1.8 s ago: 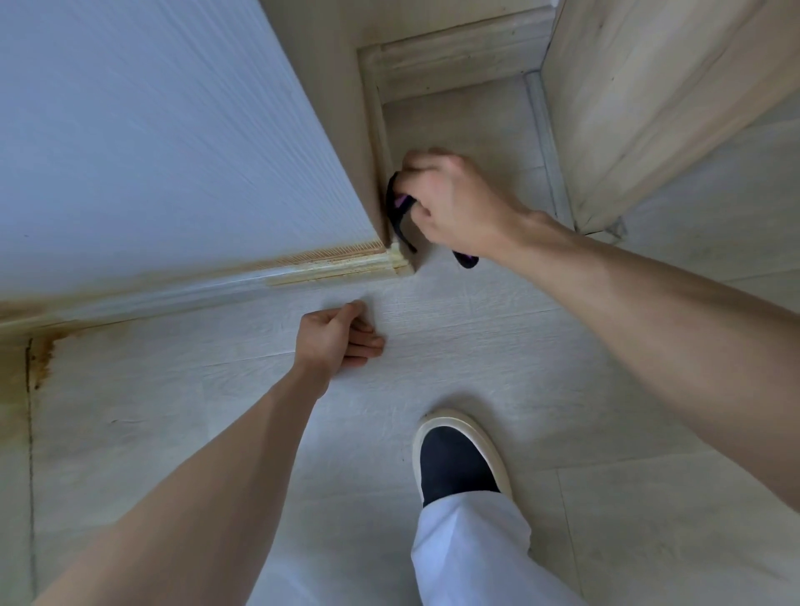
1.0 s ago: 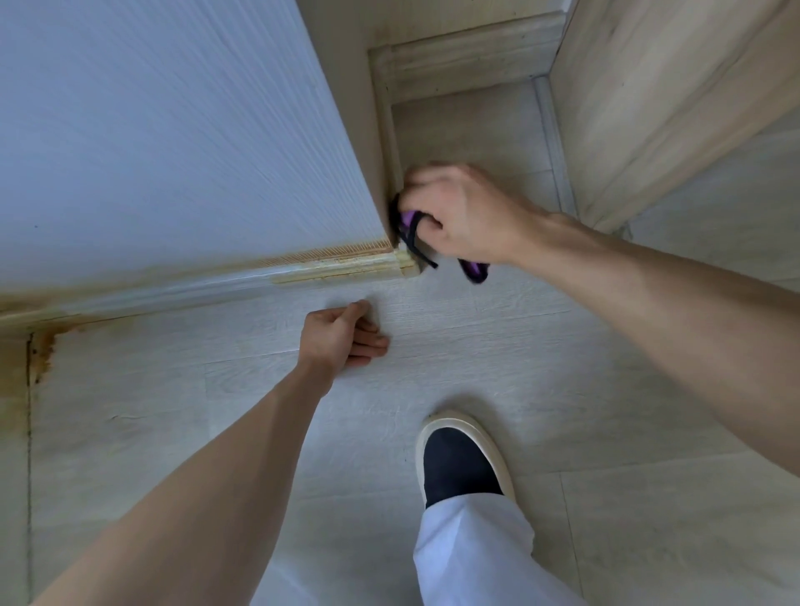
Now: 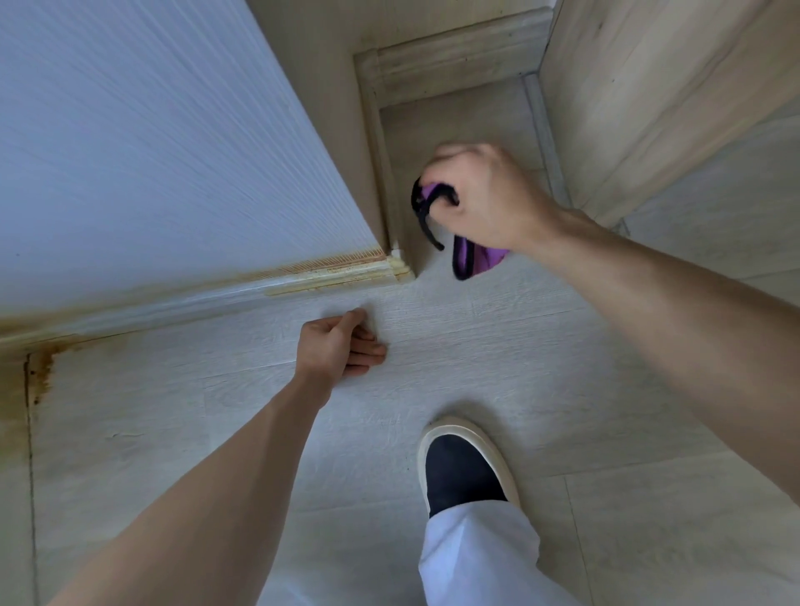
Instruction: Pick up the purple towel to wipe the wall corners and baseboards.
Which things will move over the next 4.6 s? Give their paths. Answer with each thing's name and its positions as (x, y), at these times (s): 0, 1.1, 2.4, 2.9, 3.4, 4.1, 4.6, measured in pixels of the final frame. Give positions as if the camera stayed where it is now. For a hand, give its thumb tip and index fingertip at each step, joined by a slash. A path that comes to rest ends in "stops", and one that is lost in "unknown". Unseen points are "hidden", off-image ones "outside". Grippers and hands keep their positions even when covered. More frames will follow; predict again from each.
purple towel with black trim: (469, 254) (433, 266) (425, 257) (451, 280) (399, 282) (413, 289) (413, 279)
right hand: (447, 194)/(440, 205) (440, 246)/(416, 228) (434, 241)/(411, 229) (455, 251)/(442, 242) (411, 242)/(400, 239) (421, 255)/(420, 249) (416, 248)/(417, 244)

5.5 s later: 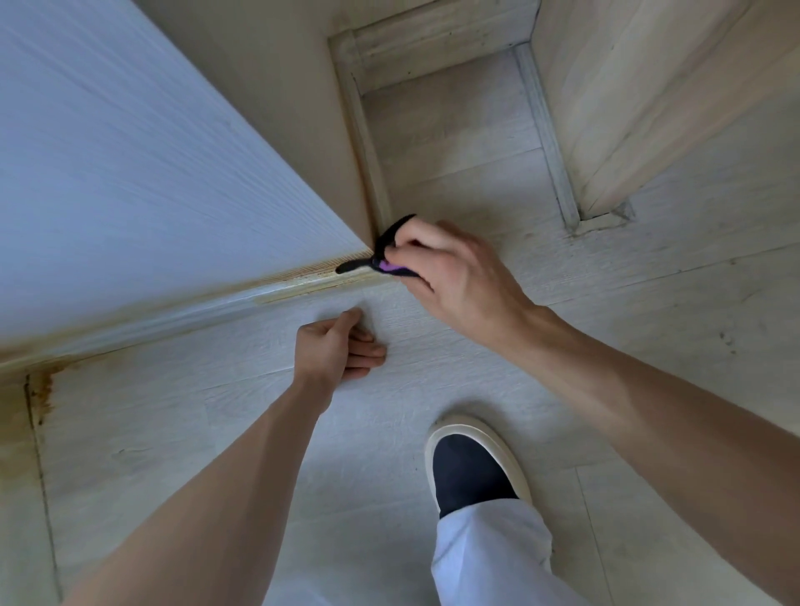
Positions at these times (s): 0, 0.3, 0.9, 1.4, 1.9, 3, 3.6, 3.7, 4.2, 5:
purple towel with black trim: (389, 259) (385, 240) (381, 203) (374, 177) (377, 177) (411, 233) (448, 181) (429, 149) (435, 248) (434, 293)
right hand: (403, 267)/(396, 263) (402, 239)/(396, 240) (398, 192)/(377, 192) (388, 171)/(371, 169) (387, 176)/(371, 171) (402, 202)/(390, 191) (424, 129)/(422, 133) (405, 100)/(415, 100) (404, 214)/(409, 209) (415, 246)/(416, 254)

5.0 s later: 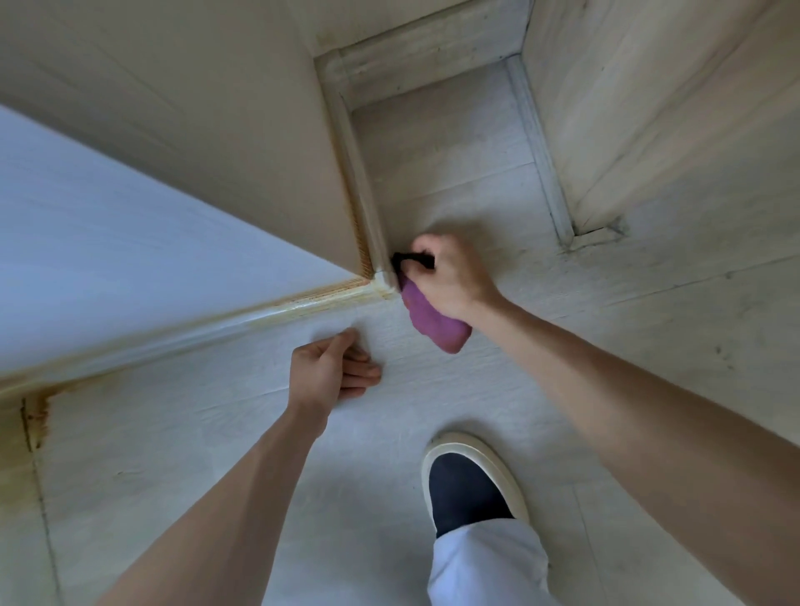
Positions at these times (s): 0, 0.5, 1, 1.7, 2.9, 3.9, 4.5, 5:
purple towel with black trim: (429, 312) (412, 325) (415, 327) (425, 321) (403, 386) (224, 410) (221, 364) (245, 369)
left hand: (355, 332)/(365, 360) (355, 332)/(369, 359) (354, 333)/(367, 359) (353, 335)/(366, 357) (320, 355)/(385, 364) (190, 383)/(188, 390) (197, 350)/(181, 338) (215, 344)/(206, 337)
right hand: (408, 265)/(410, 273) (398, 264)/(395, 265) (413, 278)/(408, 284) (411, 269)/(403, 267) (385, 327)/(377, 345) (323, 391)/(316, 391) (344, 385)/(337, 389) (353, 386)/(349, 391)

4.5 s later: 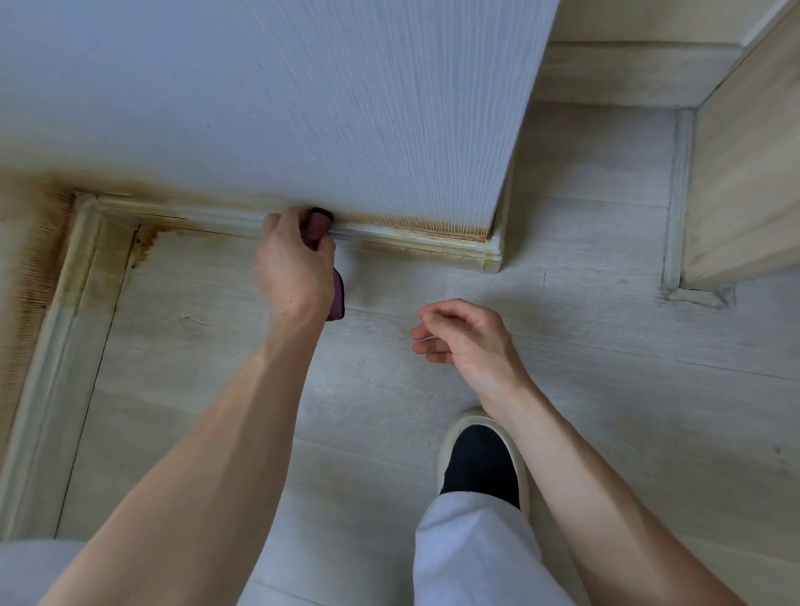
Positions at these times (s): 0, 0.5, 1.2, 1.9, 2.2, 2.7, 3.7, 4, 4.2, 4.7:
purple towel with black trim: (328, 256) (344, 269) (427, 294) (418, 292) (466, 273) (425, 296) (456, 307) (464, 253) (484, 273) (465, 305)
left hand: (317, 235)/(308, 220) (334, 236)/(327, 228) (422, 243)/(417, 248) (410, 243)/(413, 243) (471, 243)/(462, 256) (415, 244)/(410, 250) (457, 268)/(460, 268) (458, 244)/(453, 255) (478, 248)/(472, 263) (467, 251)/(466, 258)
right hand: (427, 316)/(419, 317) (433, 321)/(426, 325) (441, 324)/(433, 330) (477, 328)/(469, 334) (466, 329)/(454, 333) (474, 331)/(466, 335) (466, 359)/(452, 361) (483, 353)/(472, 355) (494, 355)/(481, 356) (468, 358)/(455, 359)

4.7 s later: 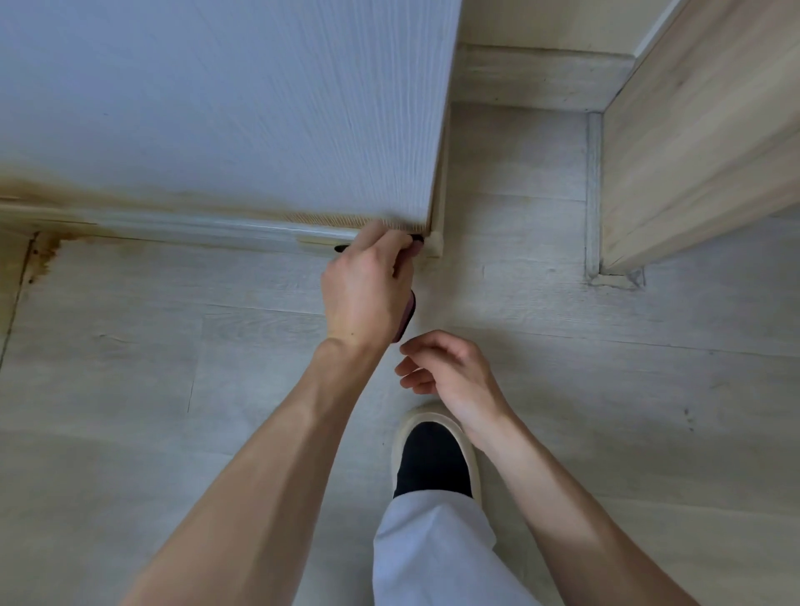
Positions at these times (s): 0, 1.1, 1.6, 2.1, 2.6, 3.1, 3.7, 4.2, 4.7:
purple towel with black trim: (408, 300) (430, 327) (423, 338) (404, 282) (406, 275) (403, 272) (401, 306) (507, 329) (413, 337)
left hand: (406, 246)/(406, 253) (436, 288)/(434, 284) (418, 290)/(410, 297) (282, 351)/(286, 326) (293, 352)/(286, 334) (292, 351)/(285, 336) (280, 348)/(284, 337) (342, 417)/(307, 350) (346, 434)/(317, 348)
right hand: (415, 352)/(402, 354) (451, 356)/(443, 359) (450, 316)/(447, 316) (427, 281)/(427, 278) (433, 270)/(433, 265) (431, 258)/(437, 260) (433, 298)/(427, 292) (540, 307)/(523, 293) (440, 313)/(415, 298)

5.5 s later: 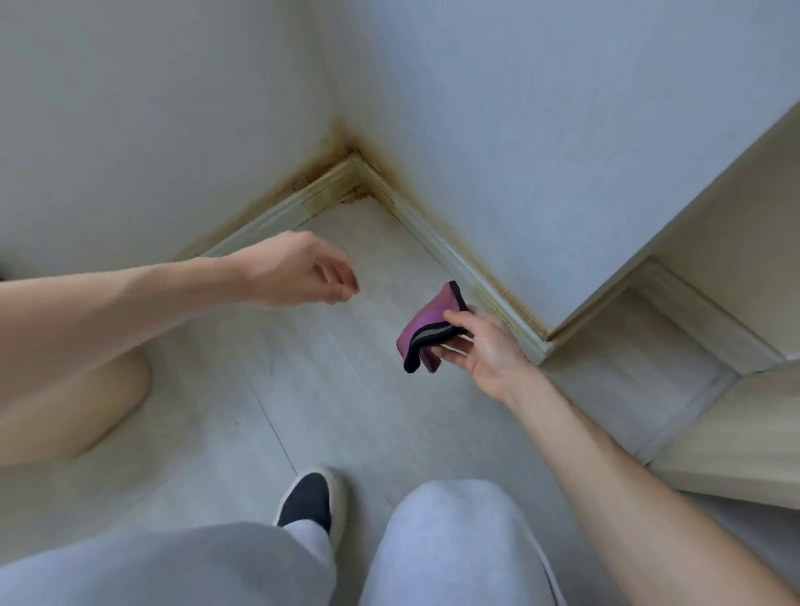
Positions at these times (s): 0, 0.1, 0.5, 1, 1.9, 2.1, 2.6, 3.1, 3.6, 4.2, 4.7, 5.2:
purple towel with black trim: (431, 327) (414, 317) (452, 325) (455, 328) (439, 334) (443, 329) (433, 327) (451, 282) (462, 288) (466, 298) (419, 245) (413, 247)
left hand: (350, 296)/(356, 295) (373, 294)/(375, 289) (450, 314)/(452, 316) (450, 341)/(455, 336) (428, 311)/(438, 312) (428, 303)/(441, 312) (429, 308)/(428, 312) (443, 279)/(447, 279) (450, 285)/(455, 283) (454, 297)/(457, 301) (414, 245)/(412, 246) (407, 247)/(409, 244)
right hand: (444, 317)/(441, 314) (426, 308)/(421, 306) (464, 324)/(453, 313) (464, 327)/(460, 330) (445, 319)/(451, 302) (444, 335)/(443, 325) (456, 343)/(456, 345) (486, 375)/(483, 378) (489, 374)/(484, 378) (486, 373)/(483, 378) (490, 372)/(488, 384) (488, 376)/(486, 384)

